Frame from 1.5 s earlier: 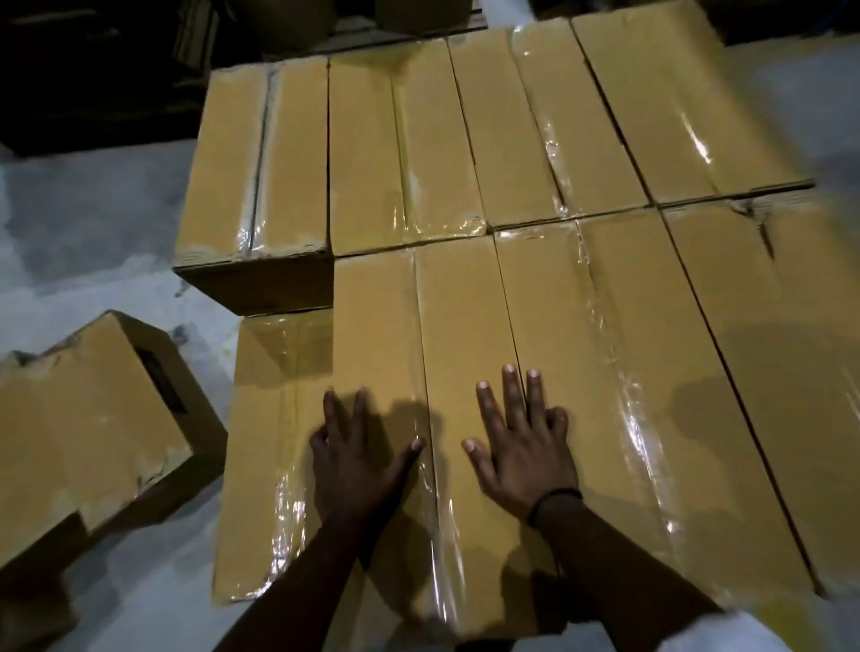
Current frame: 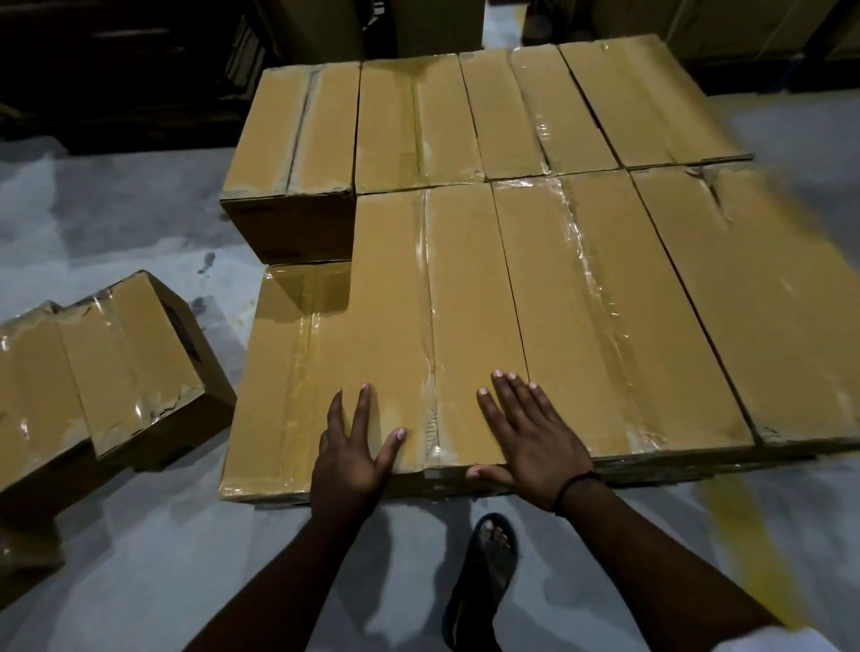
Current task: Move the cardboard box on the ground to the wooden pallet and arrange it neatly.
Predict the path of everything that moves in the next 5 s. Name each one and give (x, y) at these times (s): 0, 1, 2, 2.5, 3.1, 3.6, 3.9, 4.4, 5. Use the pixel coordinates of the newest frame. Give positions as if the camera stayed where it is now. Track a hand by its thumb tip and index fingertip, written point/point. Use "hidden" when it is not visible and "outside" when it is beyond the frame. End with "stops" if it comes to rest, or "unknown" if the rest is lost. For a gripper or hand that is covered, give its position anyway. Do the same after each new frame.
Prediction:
taped cardboard box with torn corner patch: (134, 366) (134, 366) (134, 366) (134, 366) (134, 366) (134, 366) (136, 357) (145, 345) (98, 315)
left hand: (400, 431)/(364, 385) (109, 512)/(97, 486) outside outside outside (42, 374)/(40, 374) (90, 373)/(78, 370) (114, 346)/(91, 336) (62, 302)/(29, 290)
right hand: (470, 463)/(490, 389) (231, 428)/(262, 339) outside outside outside (89, 344)/(114, 323) (127, 349)/(148, 323) (141, 340)/(162, 312) (73, 301)/(109, 269)

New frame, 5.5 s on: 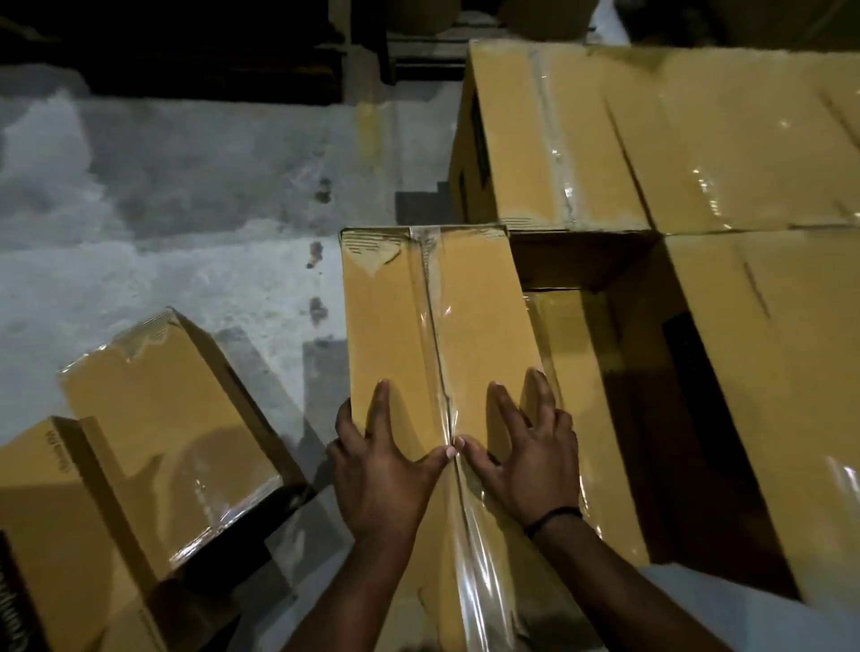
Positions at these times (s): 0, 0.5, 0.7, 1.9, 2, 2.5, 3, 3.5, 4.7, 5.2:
taped cardboard box with torn corner patch: (454, 430) (613, 435) (627, 411) (634, 405) stops
left hand: (461, 446)/(384, 381) (633, 462)/(549, 388) (641, 444)/(579, 365) (668, 559)/(594, 494) (688, 577)/(615, 505) outside/(622, 570) outside outside outside outside
right hand: (471, 440)/(506, 383) (656, 449)/(686, 399) (672, 432)/(695, 384) (786, 593)/(758, 499) (800, 596)/(771, 500) outside/(771, 535) outside/(573, 559) outside/(243, 579) outside outside

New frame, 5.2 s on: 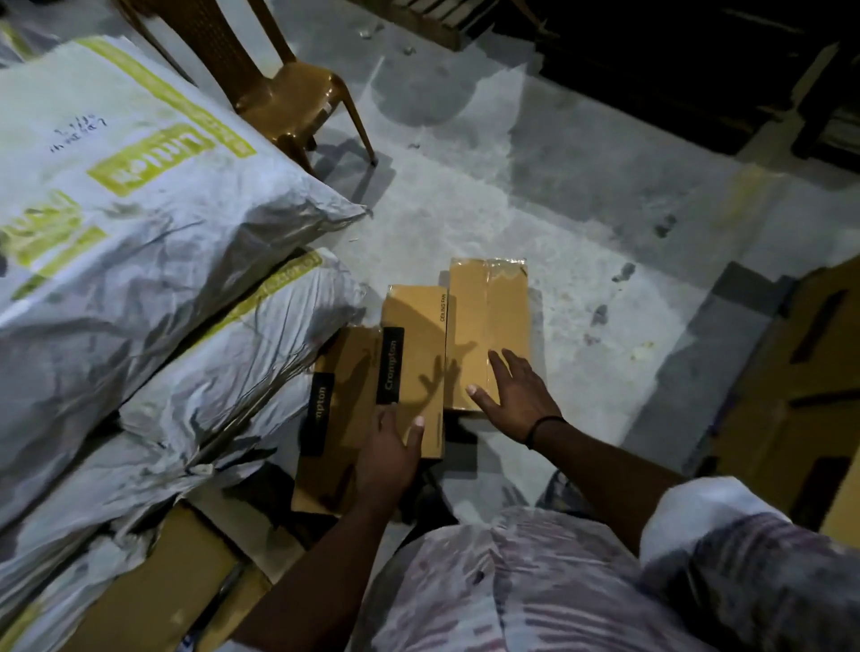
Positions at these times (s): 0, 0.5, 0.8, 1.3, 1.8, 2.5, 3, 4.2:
taped cardboard box with scuffed end: (488, 333) (488, 333) (488, 333) (489, 334) (513, 360) (628, 410) outside outside
left hand: (418, 416)/(392, 406) (442, 389)/(429, 378) (480, 379)/(470, 363) (483, 366)/(470, 337) (503, 373)/(475, 358) (620, 395)/(583, 354) outside outside
right hand: (471, 386)/(493, 353) (462, 387)/(484, 375) (498, 373)/(515, 353) (498, 358)/(515, 337) (520, 385)/(543, 363) (653, 418)/(684, 397) outside outside

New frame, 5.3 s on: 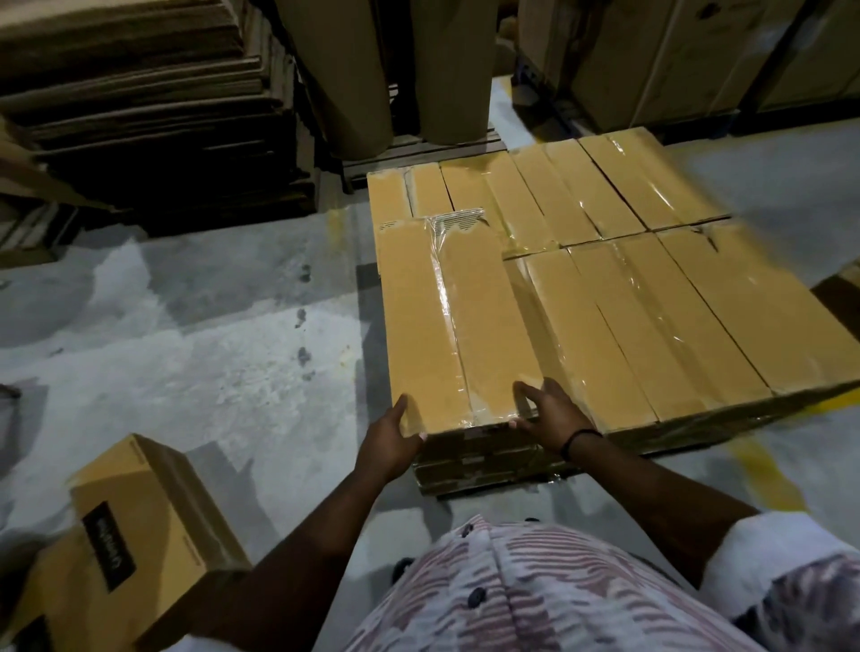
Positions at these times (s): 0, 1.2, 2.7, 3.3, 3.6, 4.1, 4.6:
Crompton ceiling fan cardboard box: (150, 531) (150, 531) (150, 531) (150, 531) (150, 531) (150, 531) (147, 511)
left hand: (427, 432)/(400, 393) (423, 432)/(399, 380) (345, 527)/(307, 516) (128, 621)/(123, 617) (107, 620)/(93, 614) (87, 576)/(77, 587) (131, 559)/(99, 575)
right hand: (513, 423)/(515, 391) (506, 405)/(507, 359) (376, 461)/(361, 418) (142, 561)/(137, 513) (130, 544)/(129, 506) (123, 544)/(125, 514) (135, 552)/(135, 529)

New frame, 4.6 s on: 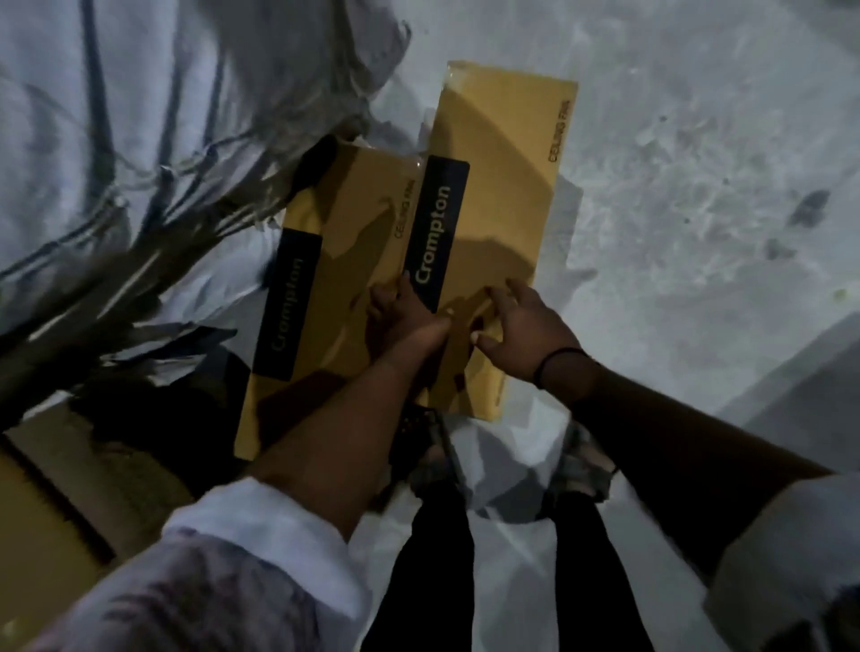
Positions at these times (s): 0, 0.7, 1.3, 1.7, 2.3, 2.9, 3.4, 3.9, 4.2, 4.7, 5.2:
Crompton ceiling fan cardboard box: (486, 235) (585, 275) (610, 271) (727, 287) hidden hidden hidden hidden hidden hidden outside
left hand: (448, 309)/(400, 273) (553, 288)/(531, 267) (615, 279)/(580, 223) (820, 269)/(747, 165) unknown
right hand: (474, 333)/(489, 284) (609, 267)/(670, 252) (643, 288)/(696, 254) (850, 283)/outside unknown

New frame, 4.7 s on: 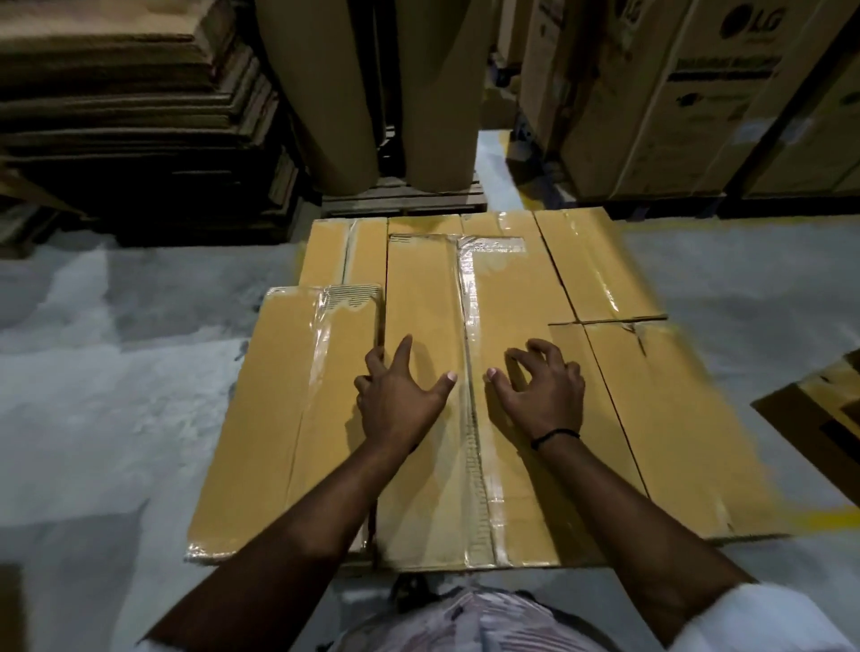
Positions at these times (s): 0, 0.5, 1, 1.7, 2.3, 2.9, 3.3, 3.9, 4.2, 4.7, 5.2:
Crompton ceiling fan cardboard box: (473, 390) (449, 411) (450, 410) (443, 428) (448, 421) (450, 420) (451, 419) (448, 421) (448, 425) (439, 432) (439, 435)
left hand: (451, 376)/(406, 340) (397, 486)/(382, 440) (371, 555)/(377, 460) (360, 570)/(368, 467) (370, 567)/(378, 471) (377, 573)/(374, 468) (378, 567)/(371, 466) (363, 564)/(381, 476) (365, 564)/(382, 492) (344, 596)/(380, 528) (360, 613)/(358, 543)
right hand: (492, 374)/(509, 355) (484, 457)/(488, 405) (503, 510)/(508, 449) (501, 572)/(506, 512) (513, 546)/(509, 505) (503, 543)/(515, 504) (501, 543)/(518, 494) (502, 544)/(507, 521) (507, 551)/(501, 521) (484, 579)/(472, 527) (437, 554)/(435, 499)

